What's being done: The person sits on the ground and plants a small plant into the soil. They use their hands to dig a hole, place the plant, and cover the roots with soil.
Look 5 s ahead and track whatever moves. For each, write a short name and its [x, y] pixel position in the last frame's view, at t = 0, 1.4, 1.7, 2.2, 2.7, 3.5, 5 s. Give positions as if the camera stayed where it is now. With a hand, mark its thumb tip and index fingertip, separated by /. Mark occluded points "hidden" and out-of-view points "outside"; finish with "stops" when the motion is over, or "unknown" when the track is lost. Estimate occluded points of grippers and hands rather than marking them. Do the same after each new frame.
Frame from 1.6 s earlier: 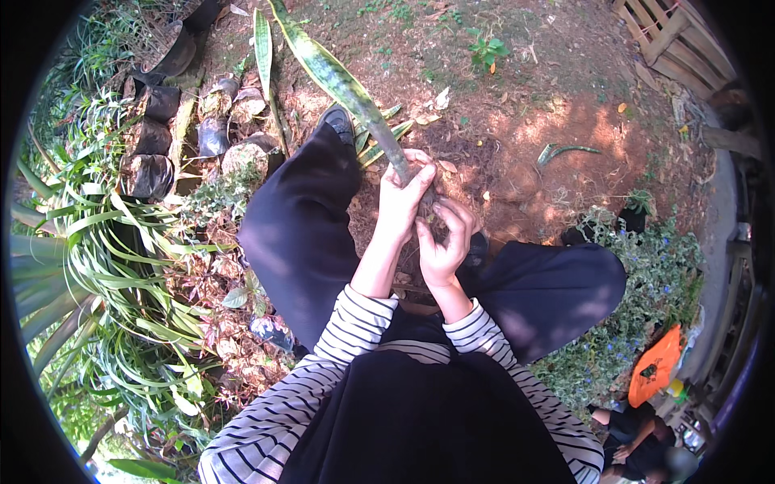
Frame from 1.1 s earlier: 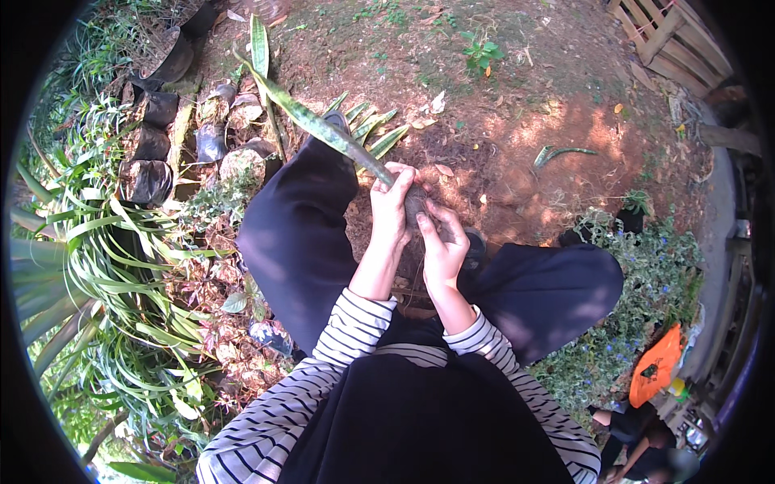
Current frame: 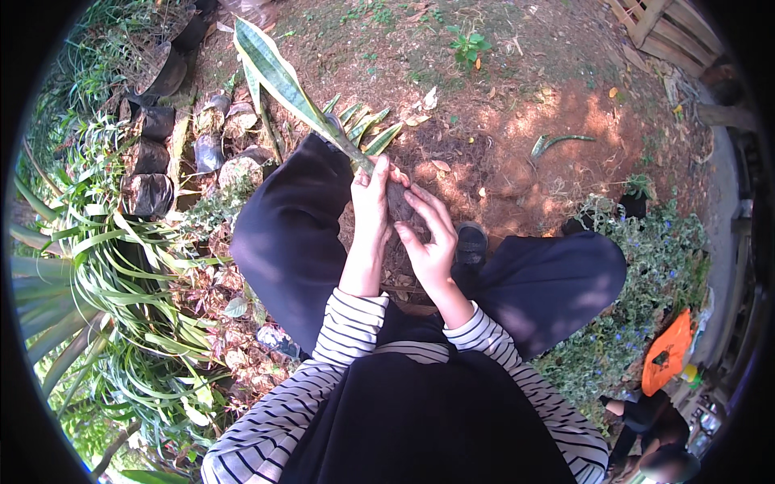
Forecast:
snake plant with soil root ball: [329, 129] [371, 108] [369, 118] [332, 118] [346, 115] stops
left hand: [383, 160]/[386, 161] [422, 176]/[402, 145] [417, 173]/[396, 155] [369, 159]/[365, 153] [376, 160]/[370, 153] stops
right hand: [400, 220]/[413, 194] [467, 197]/[460, 182] [439, 184]/[445, 169] [403, 258]/[405, 243] [399, 254]/[405, 231] [402, 255]/[403, 231] [395, 251]/[387, 246]

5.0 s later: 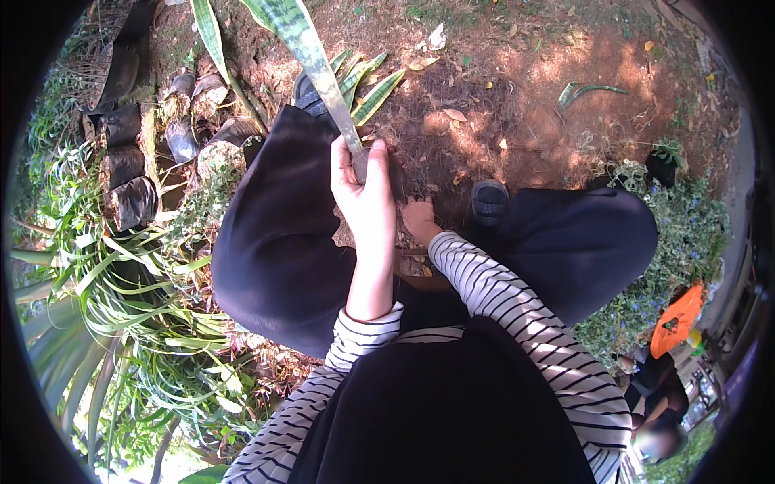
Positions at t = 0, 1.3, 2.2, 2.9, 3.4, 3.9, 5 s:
snake plant with soil root ball: [325, 82] [339, 83] [330, 79] [323, 71] [274, 81] [271, 80] [289, 96]
left hand: [375, 142]/[371, 132] [389, 144]/[379, 131] [386, 143]/[378, 131] [378, 143]/[372, 130] [350, 148]/[344, 137] [349, 147]/[342, 137] [358, 156]/[354, 144]
right hand: [407, 209]/[397, 202] [408, 204]/[410, 202] [406, 170]/[410, 166] [401, 209]/[398, 202] [407, 175]/[399, 158] [395, 171]/[387, 164] [437, 182]/[436, 164]

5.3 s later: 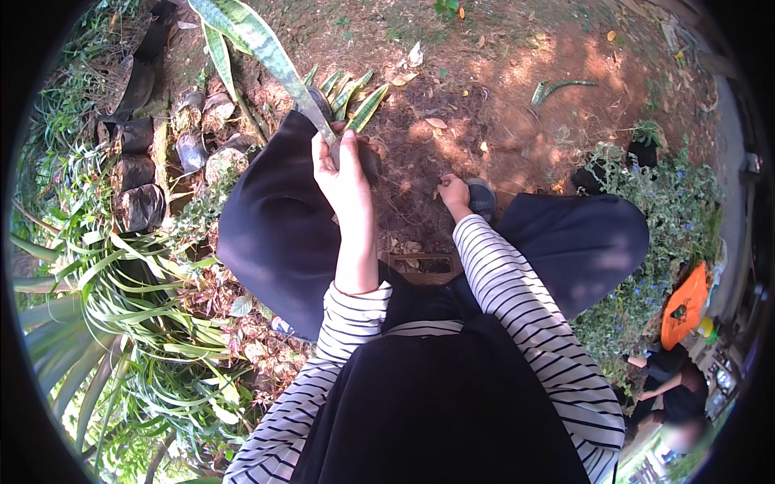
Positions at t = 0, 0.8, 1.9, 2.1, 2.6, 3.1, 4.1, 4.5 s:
snake plant with soil root ball: [295, 87] [312, 89] [308, 83] [318, 83] [340, 84] [277, 85] [183, 116] [192, 108]
left hand: [345, 132]/[343, 126] [361, 133]/[356, 126] [362, 134]/[357, 127] [370, 132]/[364, 123] [383, 128]/[378, 120] [322, 124]/[323, 109] [191, 151]/[212, 124] [194, 149]/[222, 119]
right hand: [438, 188]/[444, 176] [427, 196]/[434, 185] [422, 198]/[426, 188] [428, 199]/[440, 183] [439, 204]/[446, 200] [440, 173]/[439, 171] [406, 103]/[410, 83] [384, 143]/[381, 123]

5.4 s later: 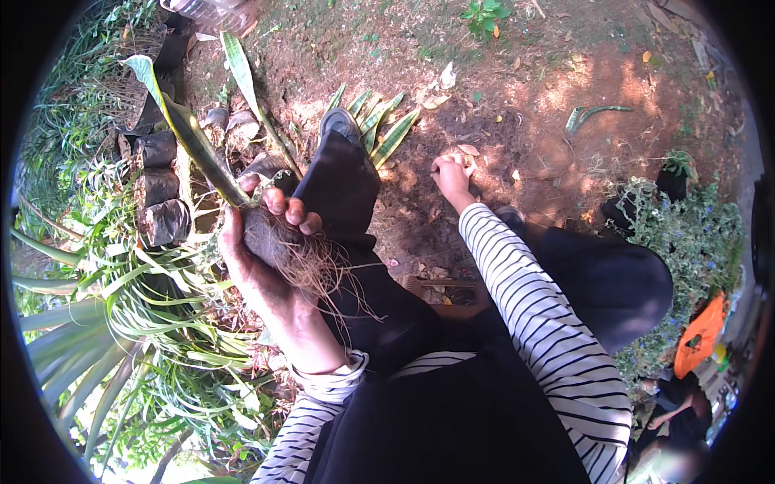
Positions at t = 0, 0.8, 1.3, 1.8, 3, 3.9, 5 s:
snake plant with soil root ball: [218, 173] [210, 182] [196, 191] [287, 171] [396, 133] [403, 114] [394, 131]
left hand: [224, 212]/[248, 183] [216, 221]/[240, 191] [214, 215]/[236, 192] [326, 245]/[359, 202] [419, 176]/[433, 162] [412, 178]/[434, 161] [429, 192]/[429, 162]
right hand: [432, 180]/[431, 169] [429, 179]/[430, 167] [449, 157]/[462, 146] [503, 161]/[509, 143] [467, 219]/[465, 211] [494, 201]/[501, 183] [440, 217]/[445, 198]

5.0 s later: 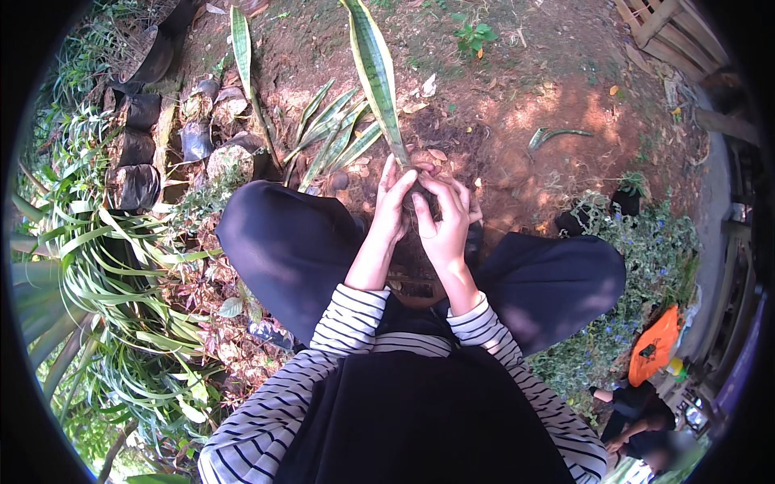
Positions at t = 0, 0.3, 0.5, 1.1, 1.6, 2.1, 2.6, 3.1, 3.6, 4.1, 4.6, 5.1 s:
snake plant with soil root ball: [387, 115] [396, 128] [396, 129] [392, 131] [376, 128] [361, 118] [353, 121] [352, 121] [358, 104] [336, 132] [310, 132] [302, 123]
left hand: [411, 171]/[412, 149] [410, 164]/[404, 154] [415, 166]/[406, 152] [407, 171]/[412, 158] [407, 162]/[405, 165] [399, 172]/[407, 149] [397, 163]/[399, 160] [402, 163]/[398, 163] [381, 169]/[409, 150] [382, 145]/[379, 158] [369, 150]/[357, 155] [370, 151]/[359, 152]
right hand: [417, 196]/[423, 180] [417, 208]/[426, 185] [406, 219]/[428, 187] [405, 222]/[424, 191] [408, 222]/[418, 198] [411, 215]/[430, 189] [403, 216]/[416, 188] [404, 214]/[421, 198] [418, 212]/[435, 186] [440, 191]/[434, 186] [421, 223]/[434, 213] [426, 204]/[435, 179]

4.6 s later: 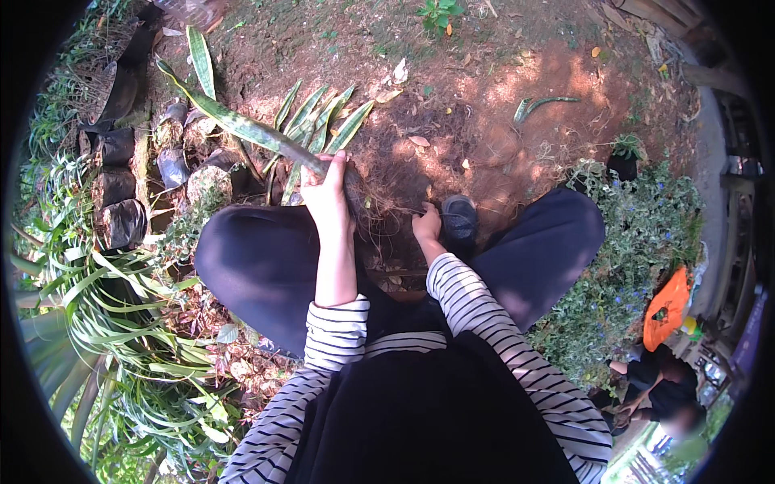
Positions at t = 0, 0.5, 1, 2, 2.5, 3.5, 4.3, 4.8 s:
snake plant with soil root ball: [276, 143] [267, 134] [283, 130] [363, 97] [359, 98] [397, 105] [388, 106] [350, 105]
left hand: [340, 152]/[329, 159] [342, 152]/[330, 155] [351, 149]/[339, 151] [406, 163]/[399, 140] [403, 173]/[392, 150] [398, 180]/[393, 170] [397, 181]/[389, 175] [376, 163]/[370, 164]
right hand: [413, 213]/[425, 201] [415, 193]/[421, 166] [403, 183]/[410, 174] [416, 168]/[435, 125] [411, 189]/[425, 129] [413, 204]/[425, 142] [405, 193]/[409, 156] [393, 177]/[396, 169]

